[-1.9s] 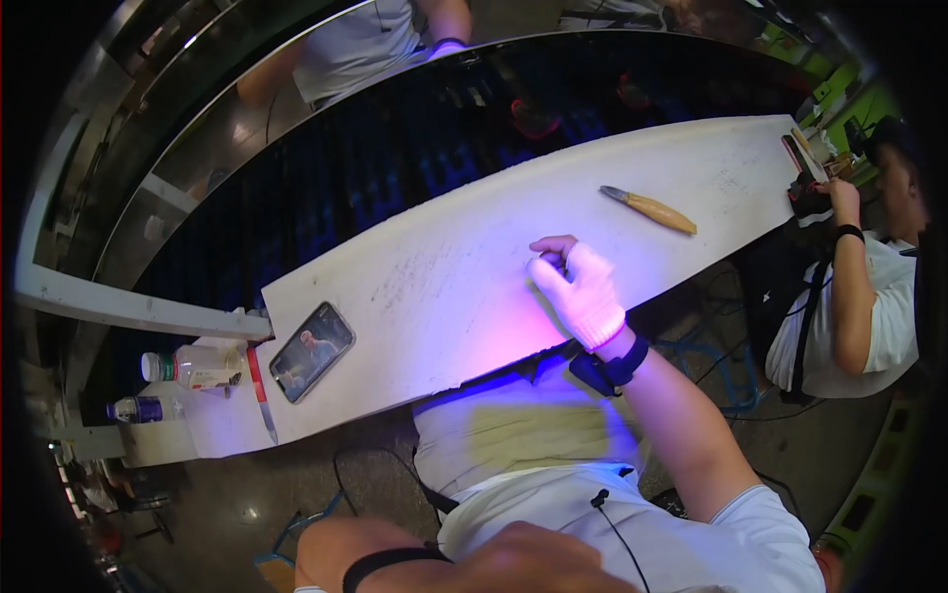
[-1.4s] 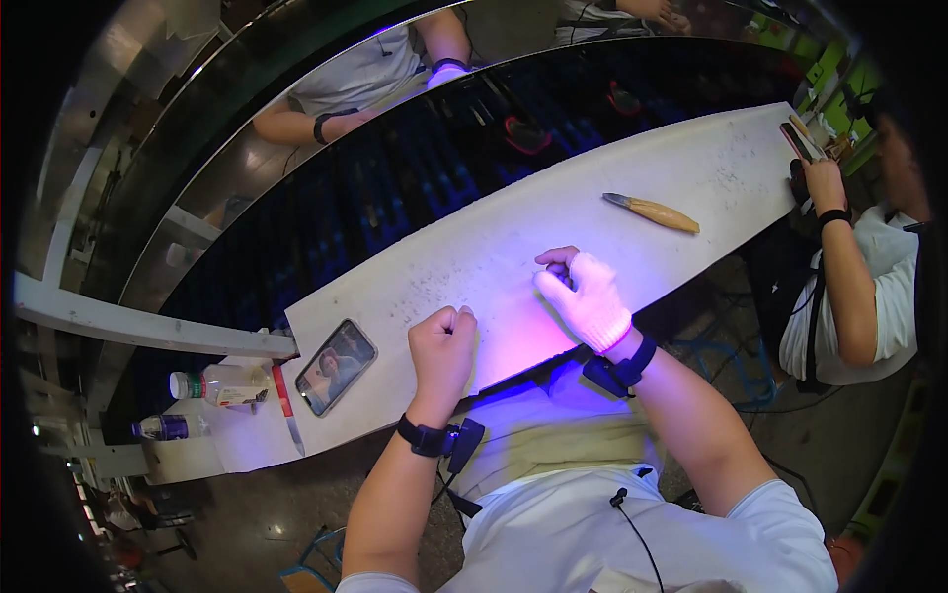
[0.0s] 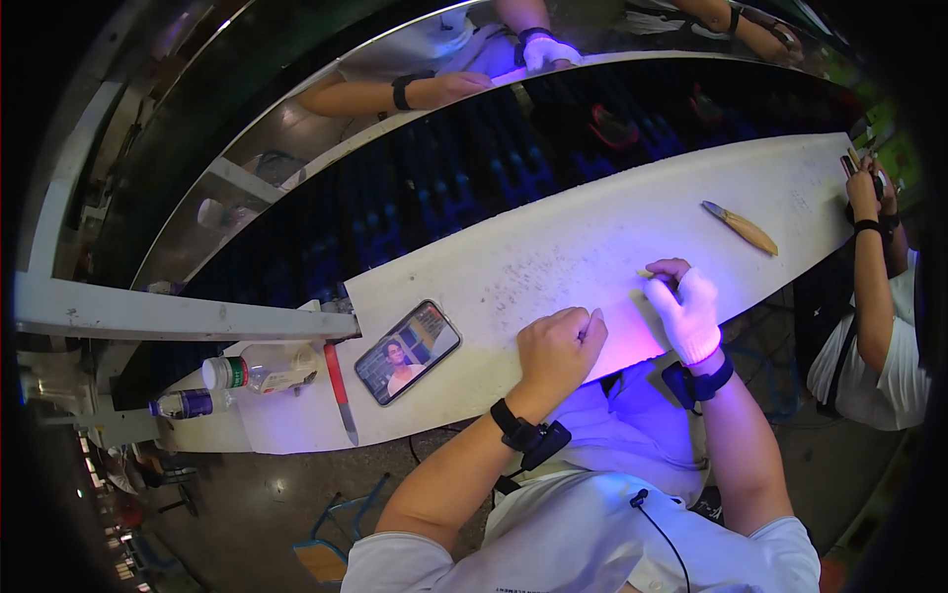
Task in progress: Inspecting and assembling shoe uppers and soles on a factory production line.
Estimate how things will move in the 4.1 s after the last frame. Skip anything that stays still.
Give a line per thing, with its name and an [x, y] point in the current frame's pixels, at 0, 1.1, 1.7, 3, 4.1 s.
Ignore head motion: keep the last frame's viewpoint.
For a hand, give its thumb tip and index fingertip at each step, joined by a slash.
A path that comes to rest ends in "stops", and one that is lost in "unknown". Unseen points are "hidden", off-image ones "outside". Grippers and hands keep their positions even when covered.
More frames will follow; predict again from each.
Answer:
left hand: [599, 313]/[576, 339] [589, 308]/[573, 329] [600, 308]/[582, 328] [605, 309]/[589, 325] [606, 308]/[591, 325]
right hand: [647, 284]/[653, 269] [632, 310]/[635, 293] stops

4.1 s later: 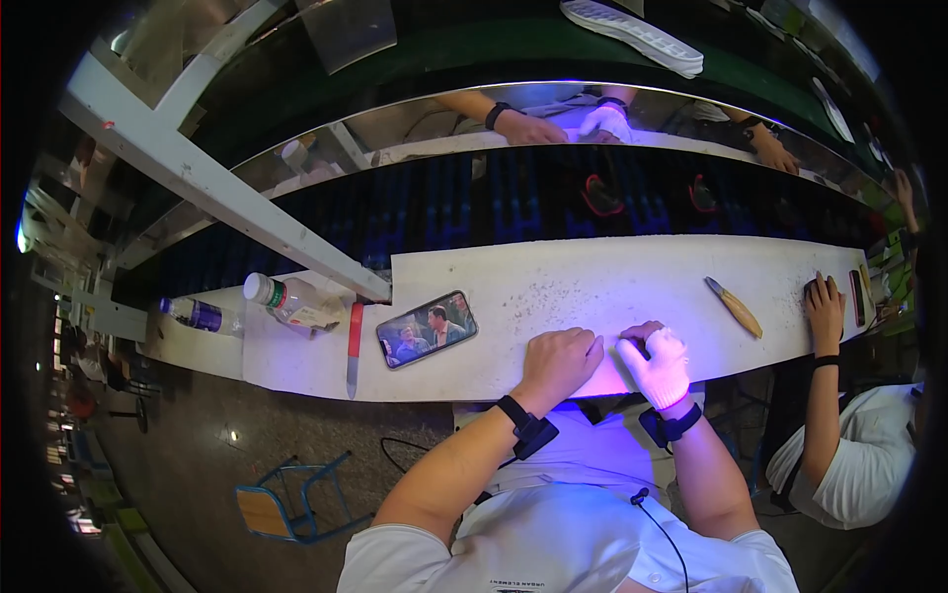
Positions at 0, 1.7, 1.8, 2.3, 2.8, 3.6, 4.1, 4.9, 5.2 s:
white shoe sole with black tread: [634, 37] [634, 37] [634, 37] [539, 34] [545, 21] [654, 225] [678, 266] [874, 462] [826, 430]
black shoe upper with pink laces: [601, 194] [601, 194] [601, 194] [537, 199] [557, 234] [570, 326] [589, 359] [587, 329] [585, 312]
left hand: [601, 342]/[585, 353] [595, 344]/[575, 354] [591, 329]/[571, 341] [568, 186]/[546, 196] [538, 220]/[542, 217] [558, 363]/[518, 318] [577, 406]/[538, 358] [578, 366]/[565, 317] [625, 323]/[602, 306]
right hand: [622, 345]/[628, 339] [677, 258]/[682, 249] [692, 120]/[698, 103] [626, 58]/[633, 48] [617, 40]/[620, 13] [711, 310]/[775, 245] [719, 351]/[762, 282] unknown

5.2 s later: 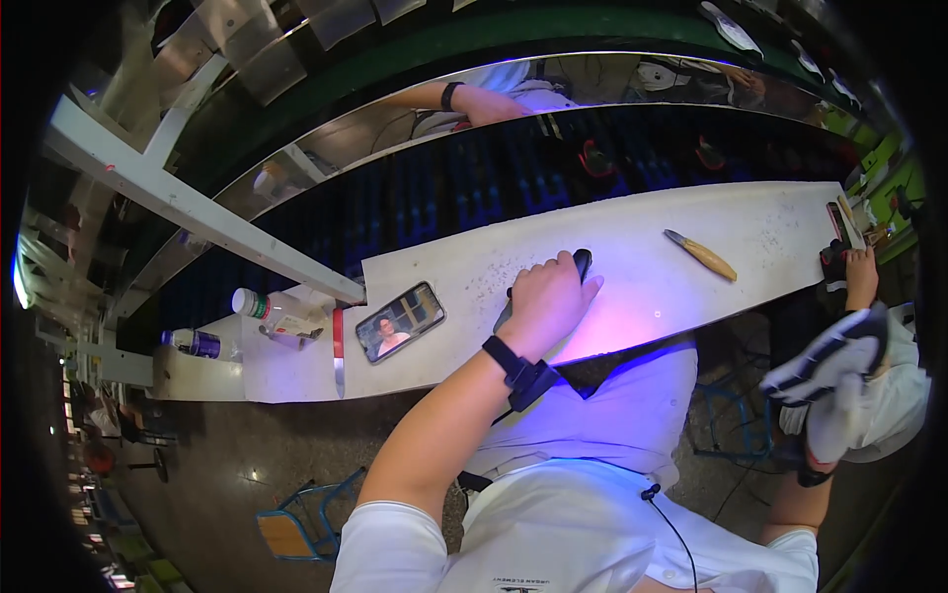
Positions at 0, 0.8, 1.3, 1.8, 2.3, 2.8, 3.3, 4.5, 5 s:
white shoe sole with black tread: [827, 356] [625, 358] [618, 373] [612, 387] [545, 386] [517, 395] [529, 405] [632, 386] [662, 354]
black shoe upper with pink laces: [548, 285] [678, 272] [687, 279] [697, 284] [637, 303] [573, 318] [555, 325] [620, 305] [706, 273]
left hand: [587, 286]/[562, 274] [593, 357]/[585, 345] [605, 389]/[576, 374] [599, 398]/[581, 361] [542, 380]/[532, 359] [516, 398]/[495, 343] [522, 416]/[501, 346] [624, 401]/[607, 375] [631, 370]/[632, 339]
right hand: [856, 379]/[864, 327] [636, 368]/[642, 352] [617, 382]/[629, 366] [605, 399]/[632, 374] [558, 402]/[575, 377] [536, 404]/[556, 372] [538, 400]/[556, 379] [624, 406]/[650, 368] [664, 369]/[673, 329]

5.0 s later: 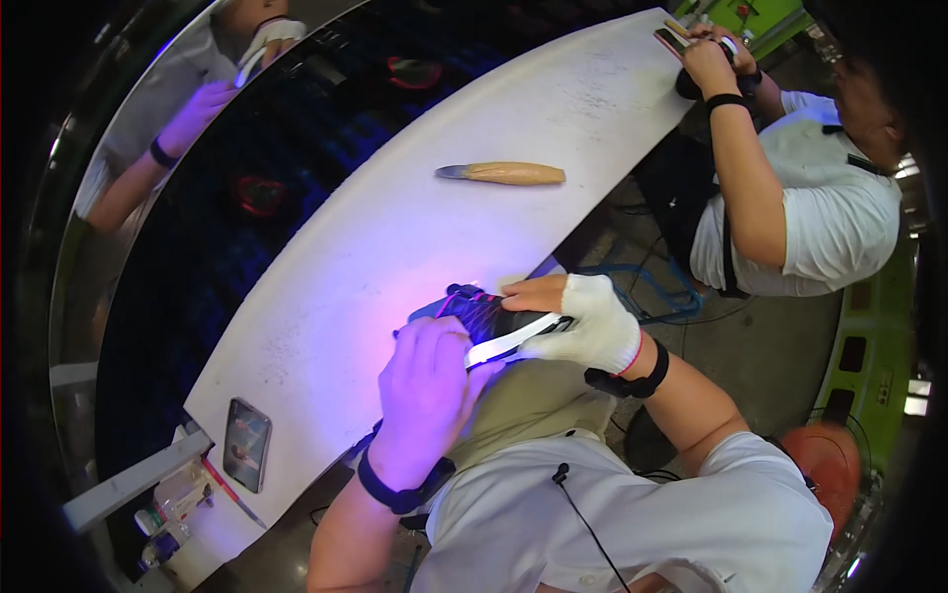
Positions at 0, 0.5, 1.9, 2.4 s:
white shoe sole with black tread: [511, 341] [414, 357] hidden [431, 439]
black shoe upper with pink laces: [481, 316] [368, 384] [469, 419] [381, 413]
left hand: [486, 367]/[462, 345] [425, 407]/[349, 334] [461, 425]/[424, 375] [413, 474]/[330, 431]
right hand: [524, 351]/[512, 299] [421, 440]/[368, 313] [485, 424]/[430, 366] [438, 354]/[403, 320]

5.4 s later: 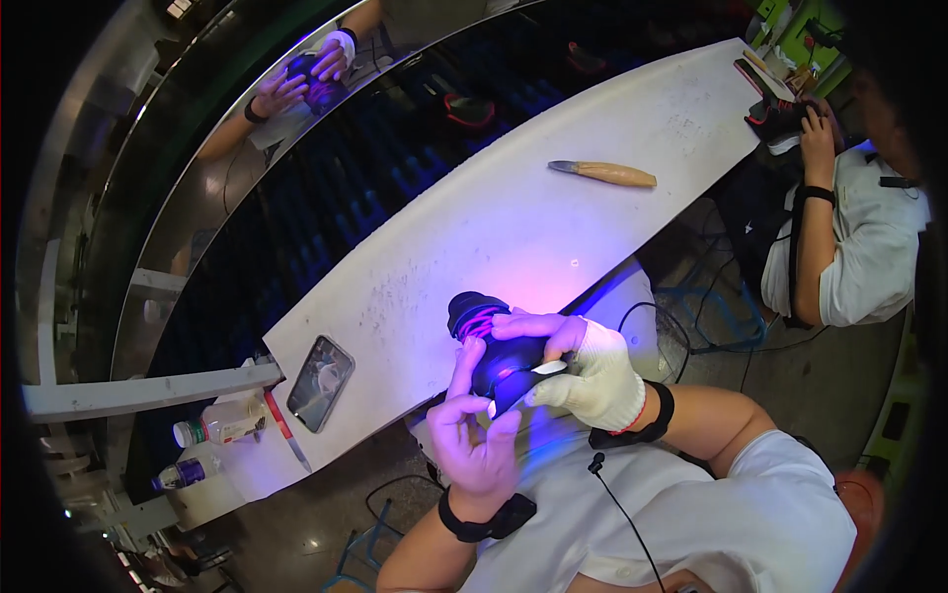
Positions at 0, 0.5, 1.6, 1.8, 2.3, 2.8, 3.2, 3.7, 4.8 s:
white shoe sole with black tread: [524, 385] [525, 408] [452, 422] [462, 417] [551, 366] [547, 394] [591, 349] [514, 311] [562, 299]
black shoe upper with pink laces: [495, 344] [562, 273] [454, 326] [420, 337] [452, 345] [450, 342] [560, 260] [446, 318] [567, 303]
left hand: [517, 415]/[481, 396] [505, 438]/[469, 392] [457, 429]/[407, 380] [463, 420]/[401, 377] [548, 395]/[525, 351] [561, 395]/[529, 389] [576, 366]/[550, 343] [496, 368]/[460, 276] [583, 349]/[519, 307]
right hand: [524, 401]/[549, 362] [515, 436]/[541, 394] [465, 415]/[477, 387] [466, 415]/[479, 393] [556, 412]/[546, 331] [544, 426]/[545, 362] [606, 362]/[607, 319] [552, 289]/[538, 259] [574, 259]/[491, 248]

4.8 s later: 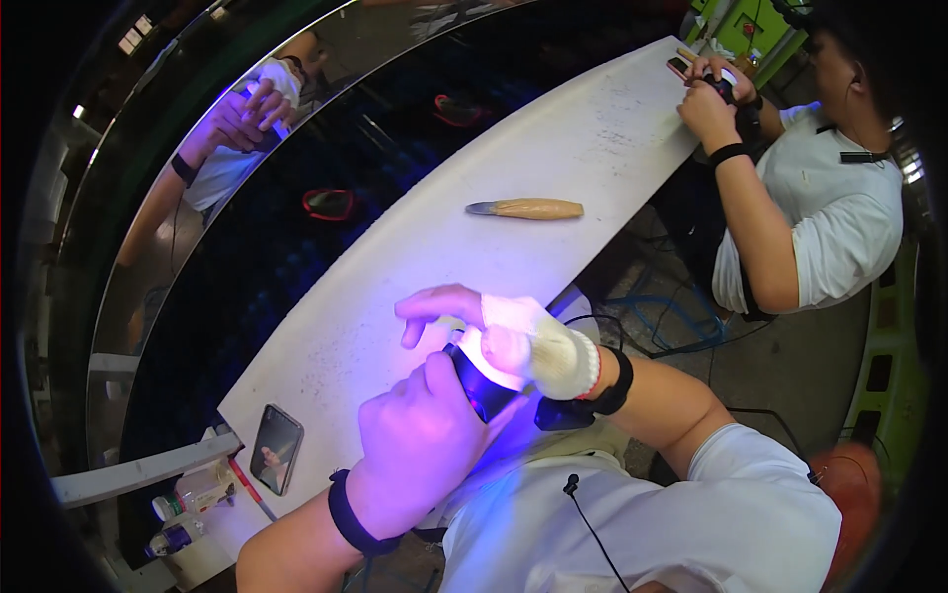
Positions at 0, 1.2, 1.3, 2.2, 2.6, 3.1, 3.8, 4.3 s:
white shoe sole with black tread: hidden hidden outside outside [511, 312] [523, 346] [458, 454] [462, 468]
black shoe upper with pink laces: [329, 203] [329, 203] [329, 203] [393, 355] [409, 329] [382, 414] [391, 448] [385, 443]
left hand: [517, 402]/[445, 370] [366, 385]/[302, 355] [351, 352]/[287, 324] [373, 370]/[380, 349] [427, 328]/[405, 306] [439, 398]/[402, 380] [453, 482]/[416, 473] [446, 485]/[426, 452]
right hand: [481, 335]/[405, 319] outside outside outside [530, 307]/[528, 280] [561, 352]/[559, 317] [457, 468]/[476, 433] [461, 487]/[475, 450]

